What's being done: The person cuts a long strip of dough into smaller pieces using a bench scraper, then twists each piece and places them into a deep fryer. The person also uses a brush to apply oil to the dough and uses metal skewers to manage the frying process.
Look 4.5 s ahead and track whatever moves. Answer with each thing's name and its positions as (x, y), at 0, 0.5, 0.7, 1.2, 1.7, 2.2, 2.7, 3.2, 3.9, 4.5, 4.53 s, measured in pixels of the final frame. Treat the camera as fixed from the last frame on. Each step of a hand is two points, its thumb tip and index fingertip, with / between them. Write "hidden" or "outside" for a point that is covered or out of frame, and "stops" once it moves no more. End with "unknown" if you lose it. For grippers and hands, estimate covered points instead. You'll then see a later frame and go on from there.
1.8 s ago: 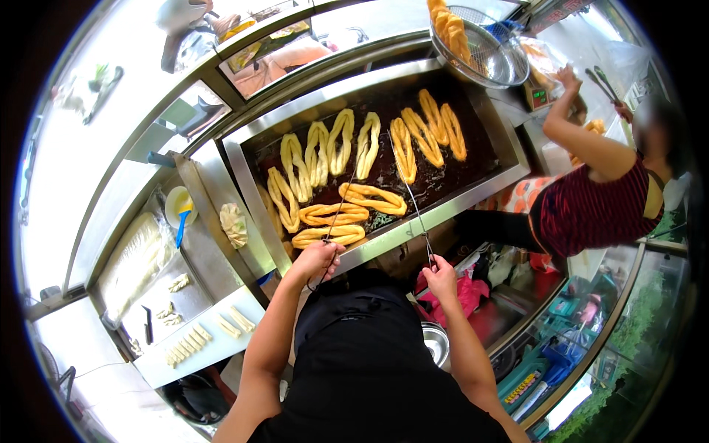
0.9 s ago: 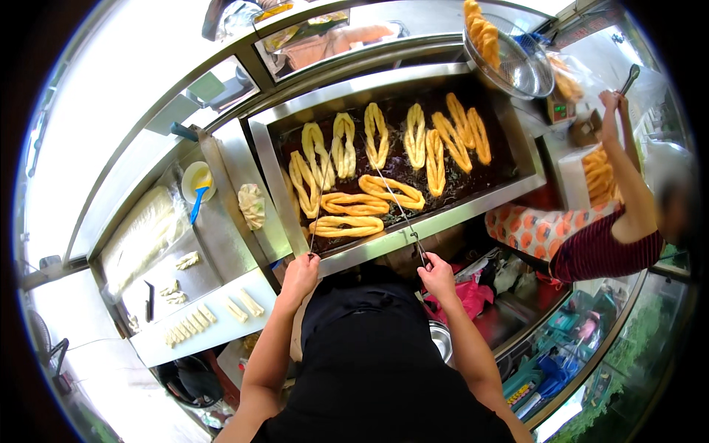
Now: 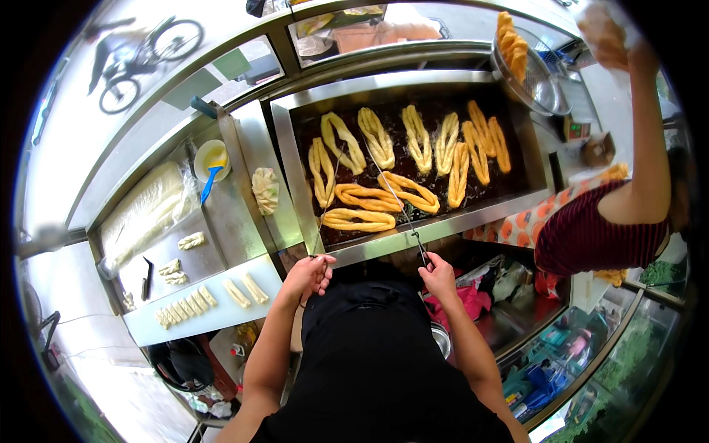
hooked metal skewer: (328, 202) (310, 228) (313, 224) (312, 222) (296, 274) (258, 239) (271, 201) (255, 198) hidden hidden hidden
straight metal skewer: (397, 199) (391, 208) (405, 211) (395, 192) (385, 212) (346, 202) (330, 214) (317, 222) hidden hidden hidden
cleaver-style dough scraper with dark handle: (143, 277) (143, 277) (143, 277) (143, 277) (143, 277) (143, 277) (143, 277) (143, 277) (149, 267) (235, 299) (240, 300)
frying dough stick: (376, 138) (401, 132) (401, 132) (401, 132) (401, 132) (401, 132) (401, 132) (401, 132) hidden hidden hidden
frying dough stick: (342, 143) (347, 146) (361, 140) (388, 135) (388, 135) (388, 135) (388, 135) hidden hidden hidden hidden
frying dough stick: (321, 172) (325, 173) (339, 166) (340, 147) (344, 141) (344, 141) (344, 141) (344, 141) (344, 141) hidden hidden
left hand: (321, 256)/(332, 261) (304, 287)/(300, 292) (305, 281)/(317, 286) (297, 288)/(298, 292) (266, 324)/(269, 327) (264, 307)/(274, 308) (305, 226)/(308, 227) (272, 294)/(274, 288) (156, 287)/(151, 280) (200, 302)/(197, 293) (201, 297)/(198, 290)
right hand: (422, 267)/(426, 253) (415, 265)/(419, 251) (422, 265)/(427, 252) (422, 273)/(427, 259) (404, 273)/(409, 260) (370, 266)/(374, 252) (341, 258)/(347, 237) (336, 273)/(335, 268) (224, 320)/(225, 312) (238, 299)/(236, 307) (242, 301)/(241, 309)

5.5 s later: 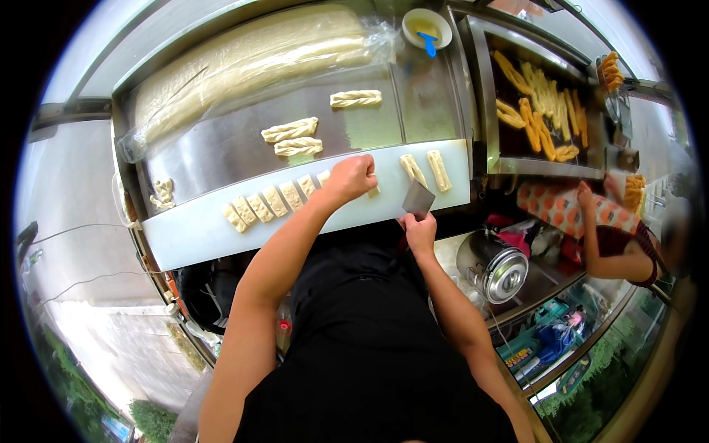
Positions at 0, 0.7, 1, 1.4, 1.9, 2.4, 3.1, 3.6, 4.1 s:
cleaver-style dough scraper with dark handle: (417, 203) (394, 194) (382, 187) (370, 173) (406, 207) (397, 209) (373, 205) (349, 191) (401, 226)
raw dough strip: (371, 186) (378, 183) (376, 181) (367, 172) stops
raw dough strip: (325, 178) (325, 178) (322, 182) (318, 187) (313, 194) (331, 188) (354, 193) (348, 188) (344, 185)
left hand: (371, 177)/(368, 173) (371, 167)/(371, 162) (369, 164)/(367, 161) (360, 152)/(358, 151) (313, 192)/(309, 190) (329, 180)/(323, 175) (349, 180)/(349, 176) (337, 170)/(337, 170) (278, 188)/(273, 179)
right hand: (407, 212)/(407, 213) (394, 201)/(396, 199) (387, 196)/(390, 196) (382, 188)/(384, 187) (398, 213)/(401, 213) (390, 213)/(393, 213) (374, 209)/(377, 209) (361, 202)/(365, 200) (394, 228)/(397, 229)

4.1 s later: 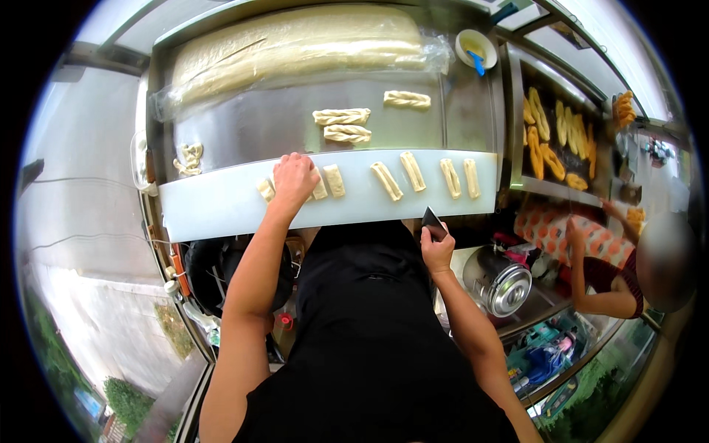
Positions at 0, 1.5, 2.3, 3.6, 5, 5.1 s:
cleaver-style dough scraper with dark handle: (433, 226) (389, 198) (356, 173) (373, 201) (388, 230) (386, 230)
raw dough strip: (317, 185) (364, 183) (355, 172) stops
left hand: (318, 172)/(314, 163) (357, 170)/(359, 167) (346, 158)/(344, 156) (300, 303)/(304, 300) (285, 179)/(277, 169) (287, 178)/(281, 172)
right hand: (424, 228)/(426, 229) (385, 205)/(391, 204) (367, 190)/(370, 187) (371, 215)/(375, 216) (382, 240)/(386, 237) (379, 241)/(384, 237)

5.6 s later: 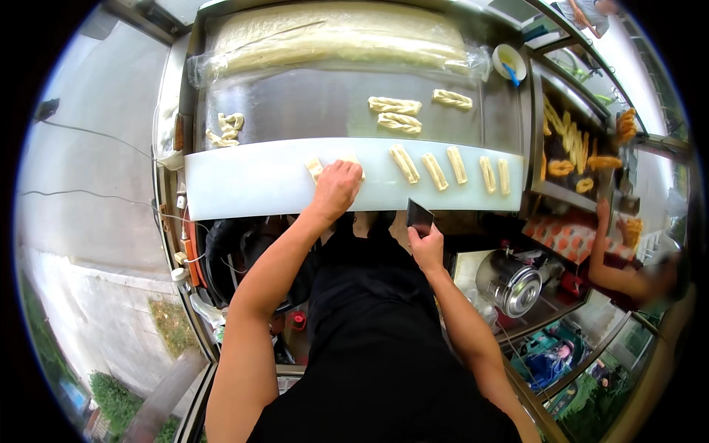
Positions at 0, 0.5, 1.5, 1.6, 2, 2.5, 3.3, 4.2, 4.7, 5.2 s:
cleaver-style dough scraper with dark handle: (420, 218) (422, 216) (400, 189) (405, 189) (390, 184) (376, 169) (427, 198) (279, 96) (286, 94) (286, 94)
raw dough strip: (350, 166) (351, 169) (381, 178) (382, 178) (383, 177) (375, 168) (380, 173) stops
short raw dough piece: (316, 171) (316, 171) (316, 171) (316, 171) (316, 171) (316, 171) (356, 161) (343, 117) stops
left hand: (356, 179)/(354, 174) (347, 163)/(341, 158) (373, 165)/(372, 161) (373, 165)/(370, 160) (373, 164)/(369, 160) (365, 155)/(363, 154) (348, 147)/(344, 139) (261, 127)/(259, 116) (463, 164)/(462, 149) (487, 170)/(482, 162)
right hand: (411, 228)/(414, 226) (413, 226)/(418, 223) (399, 199)/(404, 196) (401, 198)/(406, 195) (394, 194)/(399, 192) (387, 189)/(390, 186) (414, 205)/(414, 209) (438, 210)/(436, 209) (492, 195)/(494, 196) (493, 197)/(491, 195)

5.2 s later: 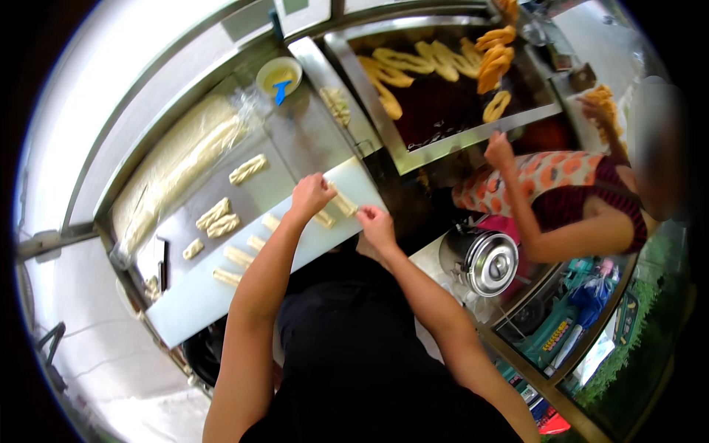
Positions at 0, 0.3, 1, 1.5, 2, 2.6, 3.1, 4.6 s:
raw dough strip: (342, 202) (347, 200) (330, 194) (328, 188) (323, 169) (294, 148) stops
raw dough strip: (322, 217) (322, 217) (322, 217) (322, 217) (322, 217) (318, 212) (326, 206) (309, 146)
left hand: (333, 194)/(323, 189) (339, 195)/(330, 191) (334, 208)/(338, 191) (345, 203)/(336, 176) (314, 180)/(311, 173) (309, 209)/(299, 206) (319, 207)/(316, 196) (293, 157)/(290, 151)
right hand: (359, 212)/(361, 209) (358, 212)/(363, 203) (357, 189)/(351, 184) (354, 178)/(344, 183) (349, 173)/(349, 169) (349, 209)/(351, 205) (340, 220)/(337, 215) (333, 143)/(336, 140)

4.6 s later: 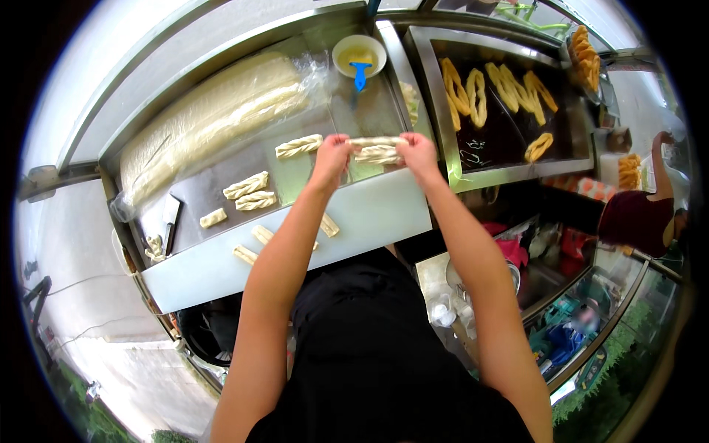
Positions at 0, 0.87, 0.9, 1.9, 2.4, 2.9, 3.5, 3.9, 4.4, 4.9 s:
raw dough strip: (374, 142) (363, 115) stops
raw dough strip: (328, 225) (329, 227) (330, 227) (379, 195) (373, 180) (380, 155) stops
raw dough strip: (302, 234) (302, 234) (302, 234) (302, 234) (302, 234) (302, 234) (322, 228) (350, 220) (372, 206) (324, 191)
left hand: (353, 148)/(349, 138) (324, 219)/(317, 215) (327, 221)/(320, 217) (381, 206)/(375, 184) (356, 176)/(353, 168) (288, 203)/(282, 197) (319, 226)/(315, 211) (346, 224)/(350, 209) (373, 212)/(364, 186) (310, 193)/(308, 184)
right hand: (396, 145)/(397, 141) (344, 230)/(345, 219) (345, 230)/(345, 219) (394, 192)/(386, 194) (384, 176)/(381, 174) (395, 165)/(394, 163) (332, 239)/(330, 234) (362, 212)/(357, 210) (381, 187)/(366, 193) (349, 182)/(350, 175)

